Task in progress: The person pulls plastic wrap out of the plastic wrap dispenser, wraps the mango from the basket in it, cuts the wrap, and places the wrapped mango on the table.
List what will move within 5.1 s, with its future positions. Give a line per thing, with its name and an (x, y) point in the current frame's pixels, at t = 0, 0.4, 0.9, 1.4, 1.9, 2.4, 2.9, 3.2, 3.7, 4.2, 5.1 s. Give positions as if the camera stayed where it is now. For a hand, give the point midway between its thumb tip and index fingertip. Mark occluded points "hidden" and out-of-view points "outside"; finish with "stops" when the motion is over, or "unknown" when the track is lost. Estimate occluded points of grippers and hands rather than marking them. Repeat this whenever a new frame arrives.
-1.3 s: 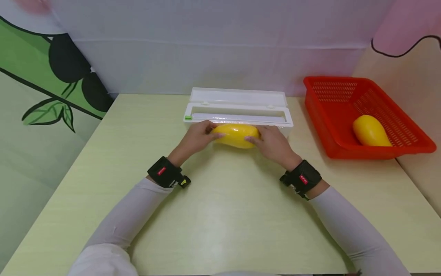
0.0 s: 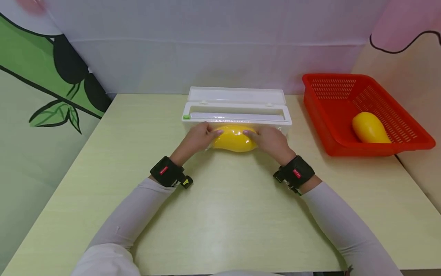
yellow mango in plastic wrap: (234, 139) (233, 139) (233, 138) (231, 140) (231, 140) (226, 139) (222, 138) (201, 145) stops
left hand: (211, 134) (211, 134) (212, 135) (210, 140) (210, 138) (200, 129) (184, 113) (186, 116) (186, 118) (185, 122) (185, 124)
right hand: (244, 138) (246, 139) (244, 136) (242, 140) (242, 142) (246, 139) (242, 130) (233, 127) (190, 117) (178, 120) (186, 120)

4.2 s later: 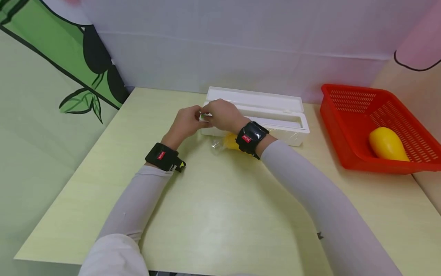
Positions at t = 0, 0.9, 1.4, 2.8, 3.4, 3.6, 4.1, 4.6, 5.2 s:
green slide cutter of the dispenser: (205, 117) (208, 117) (210, 118) (222, 118) (226, 118) (227, 118) (232, 119) (236, 119) (243, 120)
right hand: (197, 118) (204, 119) (207, 119) (217, 120) (222, 120) (222, 120) (228, 121) (232, 122) (239, 123)

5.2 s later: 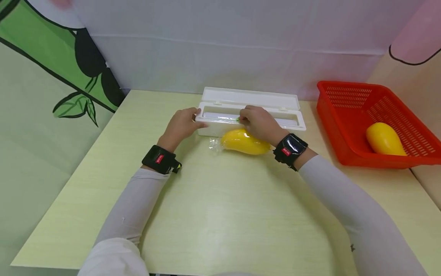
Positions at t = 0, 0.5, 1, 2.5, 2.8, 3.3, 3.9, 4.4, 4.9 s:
green slide cutter of the dispenser: (238, 120) (246, 120) (249, 120) (266, 122) (269, 122) (273, 122) (279, 123) (282, 123) (295, 124)
right hand: (234, 123) (242, 123) (245, 124) (261, 125) (264, 125) (268, 126) (274, 126) (279, 126) (290, 127)

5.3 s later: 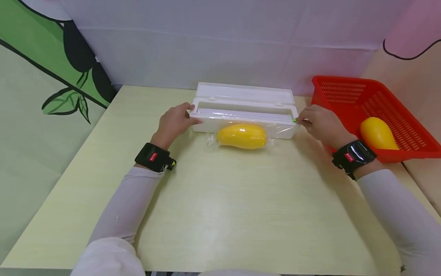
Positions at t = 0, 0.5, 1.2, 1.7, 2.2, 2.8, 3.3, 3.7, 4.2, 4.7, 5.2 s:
yellow mango in plastic wrap: (242, 136) (242, 136) (242, 136) (244, 154) (244, 144) (253, 116) (258, 102) (249, 108) (240, 117) stops
left hand: (191, 115) (191, 116) (211, 134) (209, 149) (209, 138) (213, 111) (215, 101) (216, 95) (217, 97) (220, 104) (220, 105)
right hand: (290, 124) (291, 126) (261, 130) (249, 156) (247, 146) (260, 115) (263, 107) (249, 119) (239, 130) (241, 131) (243, 130)

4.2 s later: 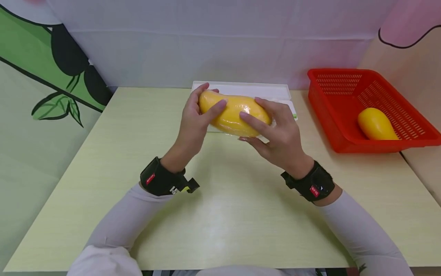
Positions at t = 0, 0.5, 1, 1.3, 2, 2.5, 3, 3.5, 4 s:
yellow mango in plastic wrap: (236, 113) (239, 116) (243, 116) (250, 117) (278, 126) (280, 125) (265, 116) (259, 116) (258, 118)
left hand: (211, 94) (215, 101) (215, 101) (215, 104) (233, 118) (233, 117) (225, 106) (222, 110) (224, 114)
right hand: (235, 127) (237, 127) (239, 126) (248, 128) (284, 111) (282, 110) (266, 103) (260, 105) (259, 106)

